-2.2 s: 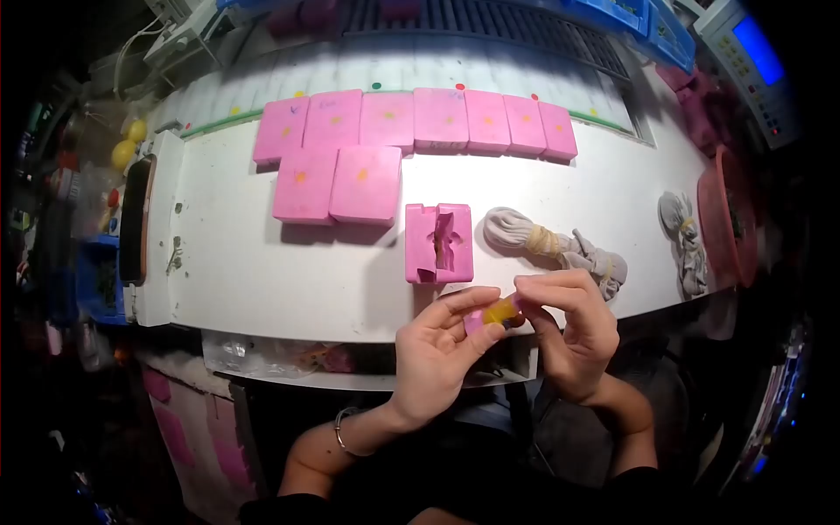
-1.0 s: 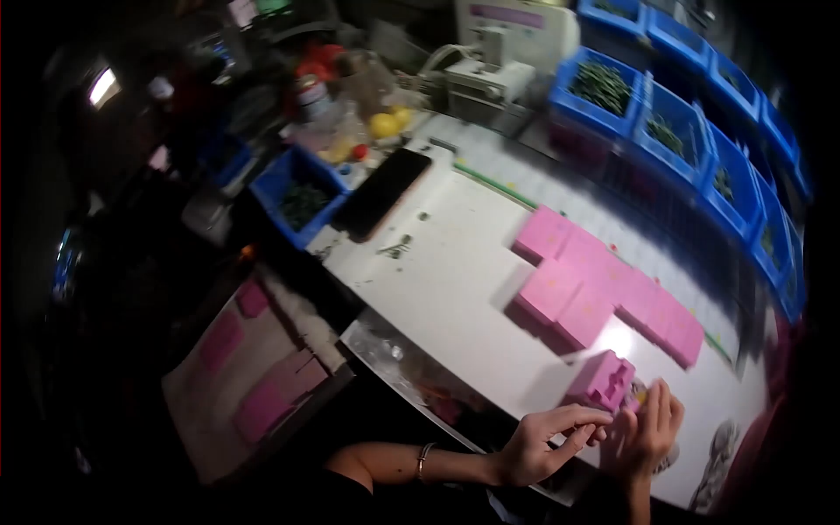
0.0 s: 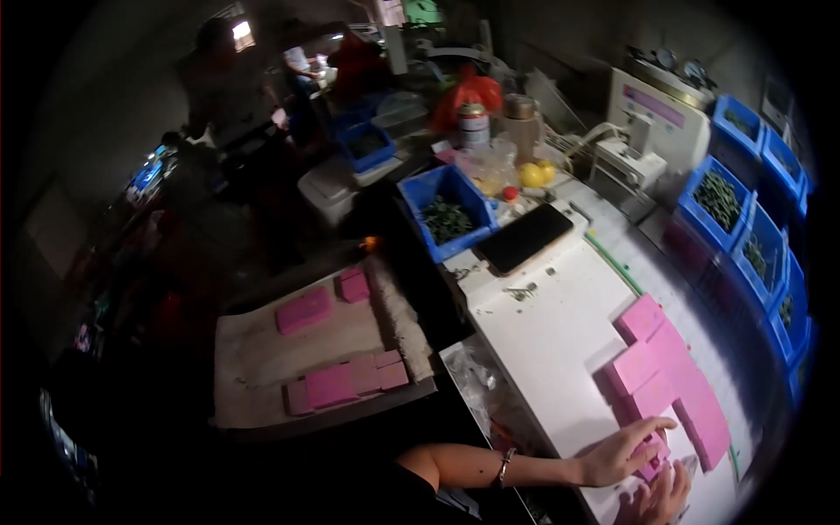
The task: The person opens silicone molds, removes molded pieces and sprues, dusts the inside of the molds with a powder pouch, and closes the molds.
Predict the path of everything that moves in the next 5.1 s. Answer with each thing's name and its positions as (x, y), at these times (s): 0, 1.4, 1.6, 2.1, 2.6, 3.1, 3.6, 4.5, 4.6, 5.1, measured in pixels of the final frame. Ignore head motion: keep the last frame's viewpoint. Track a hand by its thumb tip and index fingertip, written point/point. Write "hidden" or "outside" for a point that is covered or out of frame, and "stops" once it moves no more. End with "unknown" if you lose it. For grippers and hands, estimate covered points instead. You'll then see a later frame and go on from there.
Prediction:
pink silicone mold: (652, 455) (640, 470) (639, 472) (634, 474) (636, 473) (635, 469) (635, 472) (635, 476) (635, 477) (624, 486)
cloth powder pouch: hidden (667, 469) (665, 485) (660, 474) (649, 490) (632, 498) (676, 524) stops
left hand: (654, 447)/(671, 421) (624, 496)/(680, 415) (624, 494)/(681, 414) (614, 497)/(677, 427) (604, 501)/(674, 438) (606, 501)/(673, 441) (612, 500)/(674, 438) (625, 496)/(667, 464) (628, 494)/(666, 463) (614, 513)/(659, 468)
right hand: (646, 487)/(661, 469) (666, 491)/(680, 464) (648, 489)/(655, 467) (651, 495)/(661, 463) (637, 503)/(650, 471) (627, 513)/(637, 482) (668, 514)/(688, 489) (633, 503)/(666, 473) (632, 499)/(668, 473) (647, 496)/(694, 466)

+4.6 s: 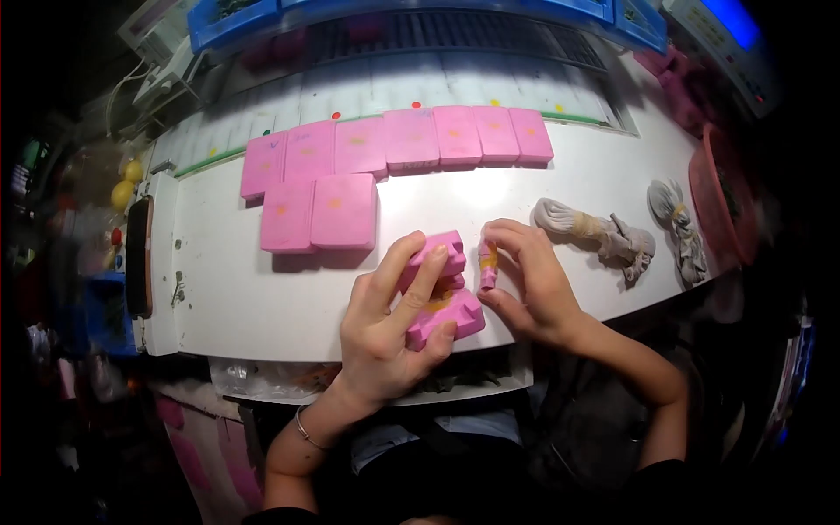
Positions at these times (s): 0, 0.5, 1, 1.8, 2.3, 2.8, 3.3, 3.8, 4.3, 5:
pink silicone mold: (441, 289) (440, 312) (431, 305) (424, 300) (421, 304) (414, 303) (371, 293) (378, 280) (384, 278) (177, 117)
pink and yellow mold core: (488, 264) (495, 240) (450, 301) hidden hidden hidden hidden hidden hidden hidden
left hand: (452, 319)/(443, 250) (465, 353)/(438, 267) (428, 353)/(411, 267) (455, 321)/(411, 269) (420, 331)/(413, 273) (411, 364)/(399, 247) (308, 259)/(398, 254) (317, 255)/(409, 258) (317, 256)/(410, 250) (183, 126)/(173, 129)
right hand: (485, 293)/(482, 235) (490, 283)/(505, 196) (460, 341)/(449, 244) (441, 327)/(421, 257) (453, 319)/(435, 276) (439, 325)/(423, 268) (431, 156)/(426, 131) (408, 200)/(402, 196) (407, 206)/(404, 204) (413, 215)/(403, 211)

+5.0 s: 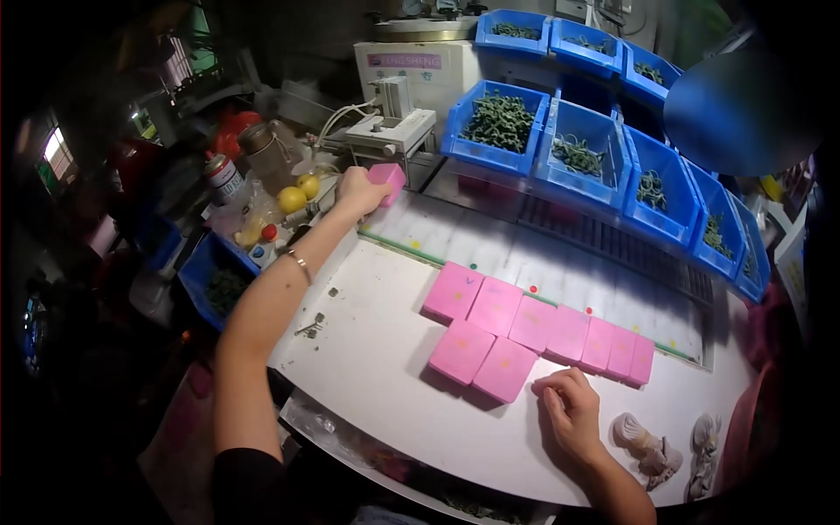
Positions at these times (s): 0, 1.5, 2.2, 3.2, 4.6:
pink silicone mold: (504, 369) (537, 439) (519, 435) (527, 439) (548, 412)
green molded wax rings with sprue: hidden hidden (527, 439) (544, 447) (542, 477)
left hand: (390, 196)/(376, 188) (523, 458)/(553, 406) (510, 455)/(524, 404) (507, 454)/(520, 401) (524, 479)/(543, 460)
right hand: (544, 392)/(540, 386) (524, 461)/(552, 380) (539, 452)/(545, 408) (540, 470)/(556, 415) (577, 456)/(585, 440)

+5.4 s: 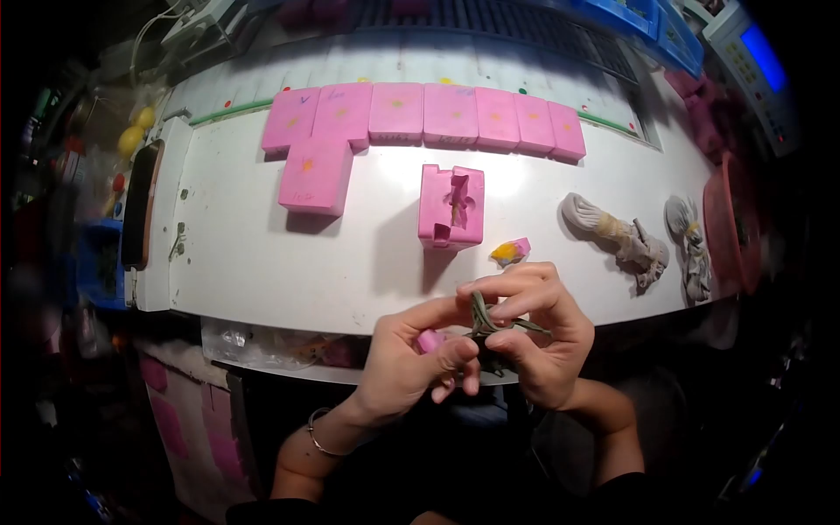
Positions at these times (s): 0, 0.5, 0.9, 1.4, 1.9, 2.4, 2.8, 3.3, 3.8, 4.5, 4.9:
pink and yellow mold core half: (511, 249) (511, 249) (511, 249) (511, 249) (511, 249) (511, 249) (511, 249) (505, 273) (496, 306) (507, 290) (501, 293)
pink and yellow mold core half: (433, 343) (407, 353) (402, 357) (410, 378) (389, 378) (345, 283) (418, 291) (466, 304) (472, 318) (487, 306) (482, 310)
green molded wax rings with sprue: (487, 323) (474, 323) (467, 320) (472, 330) (452, 324) hidden hidden hidden hidden hidden hidden
left hand: (478, 336)/(485, 296) (454, 331)/(459, 309) (453, 341)/(453, 303) (455, 353)/(447, 329) (437, 357)/(422, 328) (359, 283)/(345, 249) (415, 292)/(420, 268) (463, 326)/(464, 274) (471, 330)/(475, 276) (475, 302)/(498, 270) (503, 326)/(512, 281)
right hand: (476, 338)/(491, 311) (492, 338)/(494, 311) (491, 343)/(478, 353) (487, 340)/(477, 331) (469, 328)/(453, 328) outside (533, 248)/(521, 224) (519, 288)/(513, 258) (523, 309)/(513, 286) (530, 297)/(518, 263) (522, 295)/(511, 269)

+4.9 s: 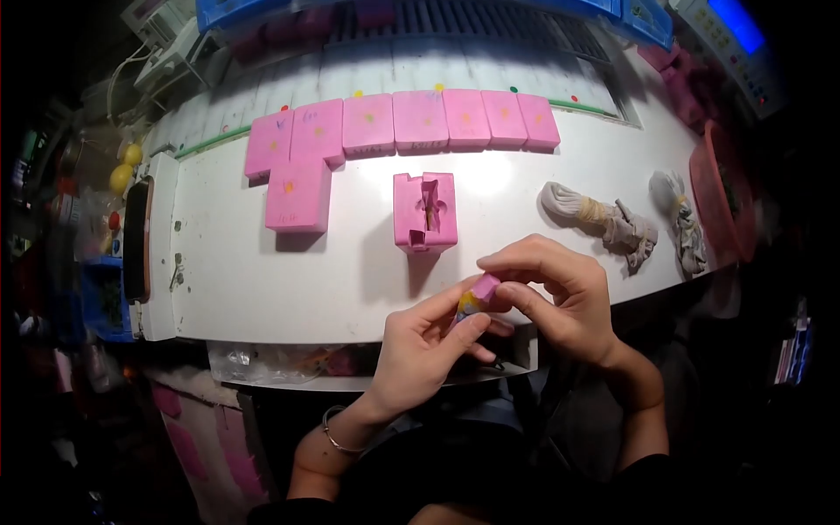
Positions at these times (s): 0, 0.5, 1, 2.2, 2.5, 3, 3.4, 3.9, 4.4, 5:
cloth powder pouch: (601, 220) (601, 220) (601, 220) (601, 220) (601, 220) (601, 220) (601, 220) (601, 220) (496, 225) (486, 237)
pink silicone mold: (425, 211) (425, 211) (425, 211) (425, 215) (447, 206) (471, 241) (469, 249) (467, 230) stops
pink and yellow mold core half: (482, 290) (476, 277) (562, 197) (554, 195) (519, 229) (512, 221) (507, 214) (499, 203) stops
pink and yellow mold core half: (466, 308) (494, 324) (557, 213) (551, 204) (518, 241) (513, 239) (508, 236) (502, 233) hidden hidden
left hand: (487, 322)/(494, 277) (486, 292)/(502, 265) (485, 283)/(507, 276) (418, 234)/(387, 179) (434, 212)/(418, 165) (469, 233)/(429, 168) (469, 253)/(435, 188) (473, 282)/(455, 187) (473, 293)/(444, 169) (469, 293)/(444, 173)
right hand: (503, 290)/(488, 266) (482, 328)/(473, 242) (553, 225)/(565, 181) (560, 211)/(563, 170) (527, 246)/(528, 208) (495, 197)/(479, 192) (486, 241)/(474, 215) (504, 187)/(495, 170) (525, 252)/(494, 218) (517, 272)/(475, 234)

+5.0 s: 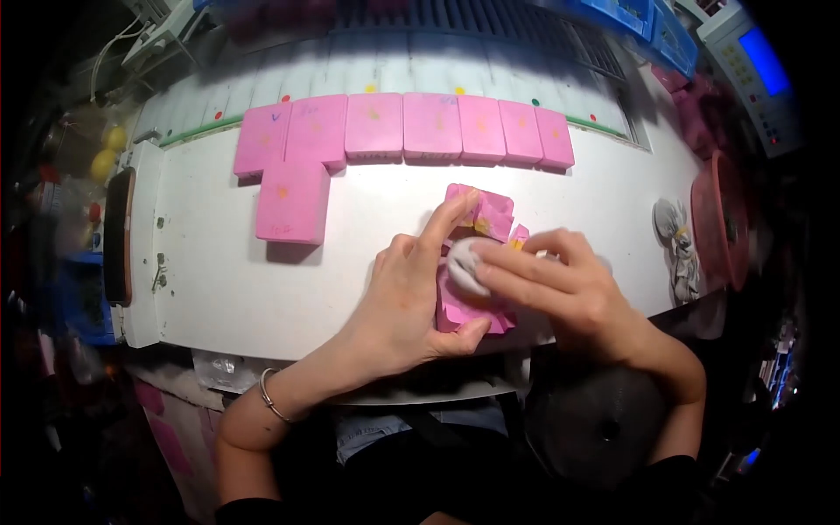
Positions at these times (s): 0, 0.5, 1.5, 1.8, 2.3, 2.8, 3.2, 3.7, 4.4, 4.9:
cloth powder pouch: (499, 269) (530, 232) (612, 251) stops
pink silicone mold: (475, 260) (480, 261) (475, 286) (476, 301) (470, 319) (467, 301) (467, 301) (457, 305) stops
pink and yellow mold core half: (518, 238) (515, 243) (509, 251) (514, 257) (528, 272) (522, 321) (522, 312) (532, 338) (473, 287) (460, 290)
pink and yellow mold core half: hidden hidden (508, 272) (511, 284) (521, 296) (499, 354) (501, 350) (509, 375) (468, 327) (460, 324)
left hand: (474, 322)/(462, 197) (479, 307)/(465, 187) (473, 297)/(448, 235) (484, 313)/(477, 245) (484, 327)/(457, 258) (522, 341)/(523, 255) (527, 336)/(522, 257) (519, 333)/(537, 277) (450, 340)/(442, 259) (454, 350)/(443, 251)
right hand: (525, 305)/(489, 267) (505, 278)/(475, 249) (504, 287)/(520, 230) (507, 300)/(517, 256) (511, 309)/(520, 252) (504, 352)/(540, 280) (511, 339)/(538, 265) (516, 367)/(547, 294) (469, 348)/(519, 191) (463, 334)/(485, 217)

